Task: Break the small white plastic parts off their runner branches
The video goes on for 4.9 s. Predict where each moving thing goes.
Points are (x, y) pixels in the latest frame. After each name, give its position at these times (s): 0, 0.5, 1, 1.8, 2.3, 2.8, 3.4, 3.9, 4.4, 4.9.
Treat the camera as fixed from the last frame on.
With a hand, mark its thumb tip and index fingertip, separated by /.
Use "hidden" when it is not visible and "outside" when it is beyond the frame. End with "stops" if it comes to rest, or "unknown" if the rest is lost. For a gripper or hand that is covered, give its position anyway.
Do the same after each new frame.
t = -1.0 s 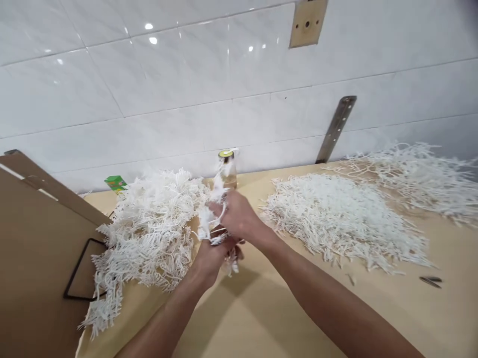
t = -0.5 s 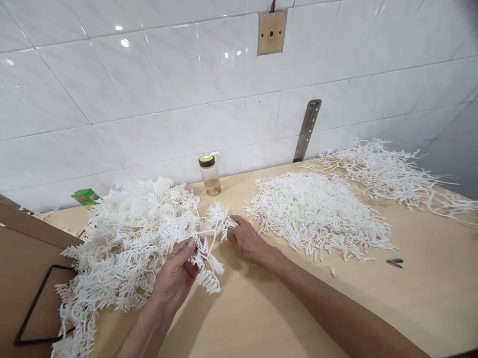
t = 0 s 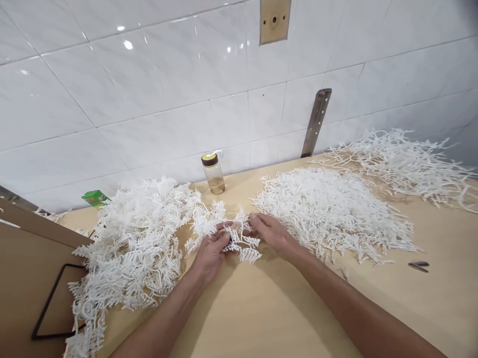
white plastic runner branch with small parts: (224, 230) (224, 231) (226, 229) (225, 225) (224, 219) (220, 219) (217, 218) stops
left hand: (233, 234)/(232, 225) (232, 233)/(226, 236) (238, 240)/(231, 236) (249, 236)/(243, 228) (254, 226)/(245, 224) (246, 226)/(240, 234) (245, 225)/(240, 236) (243, 224)/(238, 236) (243, 223)/(243, 235) (243, 223)/(241, 232)
right hand: (250, 215)/(248, 223) (250, 231)/(257, 248) (252, 229)/(255, 233) (249, 226)/(248, 227) (248, 223)/(255, 224) (255, 222)/(256, 222) (250, 223)/(251, 229) (249, 225)/(247, 228) (248, 226)/(248, 230) (247, 229)/(251, 236)

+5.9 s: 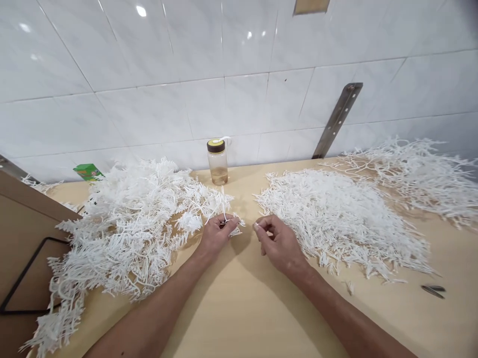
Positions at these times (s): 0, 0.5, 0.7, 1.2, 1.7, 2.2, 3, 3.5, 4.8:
white plastic runner branch with small parts: (210, 210) (216, 211) (218, 212) (218, 212) (218, 214) (218, 212) (209, 207) (218, 211) (220, 212)
left hand: (242, 218)/(238, 226) (251, 225)/(247, 232) (251, 227)/(248, 234) (251, 228)/(248, 235) (253, 229)/(248, 237) (249, 227)/(246, 233) (240, 217)/(237, 225) (251, 226)/(247, 232) (252, 227)/(248, 236)
right hand: (254, 226)/(259, 232) (273, 213)/(270, 207) (254, 227)/(251, 229) (252, 231)/(259, 241) (250, 235)/(257, 241) (250, 232)/(255, 242) (258, 226)/(260, 233) (256, 229)/(251, 232) (274, 216)/(271, 216)

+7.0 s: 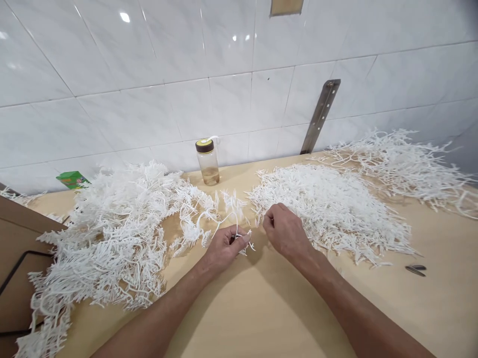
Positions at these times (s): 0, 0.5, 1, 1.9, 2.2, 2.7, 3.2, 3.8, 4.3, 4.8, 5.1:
left hand: (255, 234)/(248, 243) (254, 232)/(248, 242) (251, 228)/(257, 236) (248, 226)/(247, 236) (252, 228)/(253, 236) (247, 226)/(251, 236) (252, 231)/(248, 232) (253, 231)/(247, 239) (252, 230)/(245, 241) stops
right hand: (268, 219)/(266, 225) (252, 228)/(248, 234) (277, 207)/(274, 204) (256, 218)/(253, 223) (260, 217)/(258, 214) (261, 215)/(257, 216) (254, 224)/(255, 225) (256, 226)/(252, 227) (256, 231)/(253, 233) stops

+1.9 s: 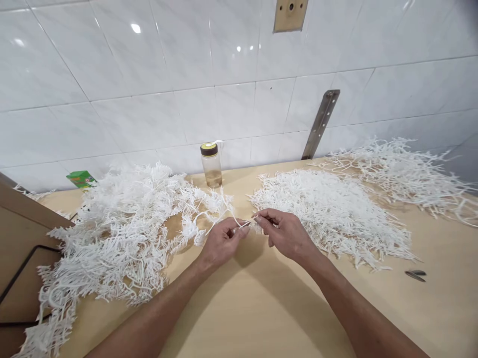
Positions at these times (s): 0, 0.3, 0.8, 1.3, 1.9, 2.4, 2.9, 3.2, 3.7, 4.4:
left hand: (249, 226)/(248, 236) (253, 227)/(254, 237) (248, 226)/(252, 236) (253, 231)/(249, 233) (254, 231)/(248, 239) (253, 230)/(246, 241) (256, 232)/(245, 243) (255, 231)/(245, 242) (253, 228)/(248, 238) (253, 230)/(240, 242)
right hand: (257, 219)/(253, 223) (261, 218)/(259, 215) (262, 216)/(258, 217) (255, 225)/(256, 226) (256, 226)/(253, 228) (257, 231)/(254, 233) (260, 230)/(253, 231) (259, 231)/(251, 231) (270, 212)/(267, 212) (255, 229)/(253, 233)

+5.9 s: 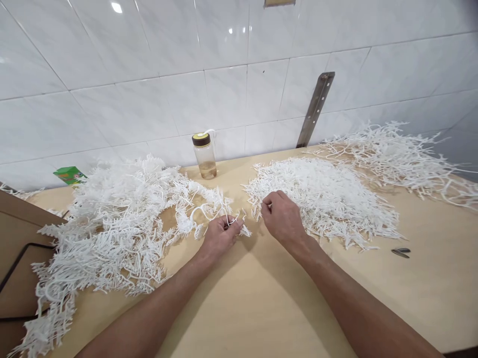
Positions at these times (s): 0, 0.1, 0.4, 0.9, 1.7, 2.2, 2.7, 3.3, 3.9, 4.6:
right hand: (265, 205)/(262, 208) (266, 202)/(264, 201) (242, 217)/(241, 223) (244, 219)/(245, 226) (257, 212)/(258, 218) (262, 203)/(262, 204) (254, 209)/(251, 210) (241, 216)/(243, 224) (244, 209)/(248, 221) (241, 219)/(243, 224)

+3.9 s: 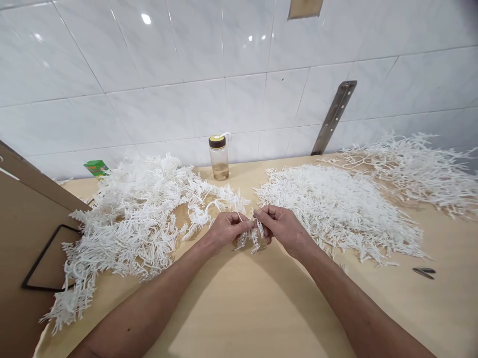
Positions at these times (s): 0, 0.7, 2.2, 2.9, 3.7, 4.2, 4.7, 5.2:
white plastic runner branch with small parts: (223, 208) (220, 207) (217, 207) (216, 205) (212, 202) (214, 204) stops
left hand: (257, 221)/(249, 230) (250, 215)/(247, 221) (247, 217)/(242, 225) (248, 212)/(242, 222) (242, 208)/(237, 217) (245, 208)/(240, 223) (247, 209)/(242, 220) (252, 218)/(248, 221)
right hand: (255, 210)/(258, 222) (251, 220)/(253, 225) (251, 227)/(252, 232) (253, 216)/(251, 223) (244, 235)/(244, 242) (267, 208)/(265, 208) (250, 219)/(251, 222) (253, 217)/(253, 216)

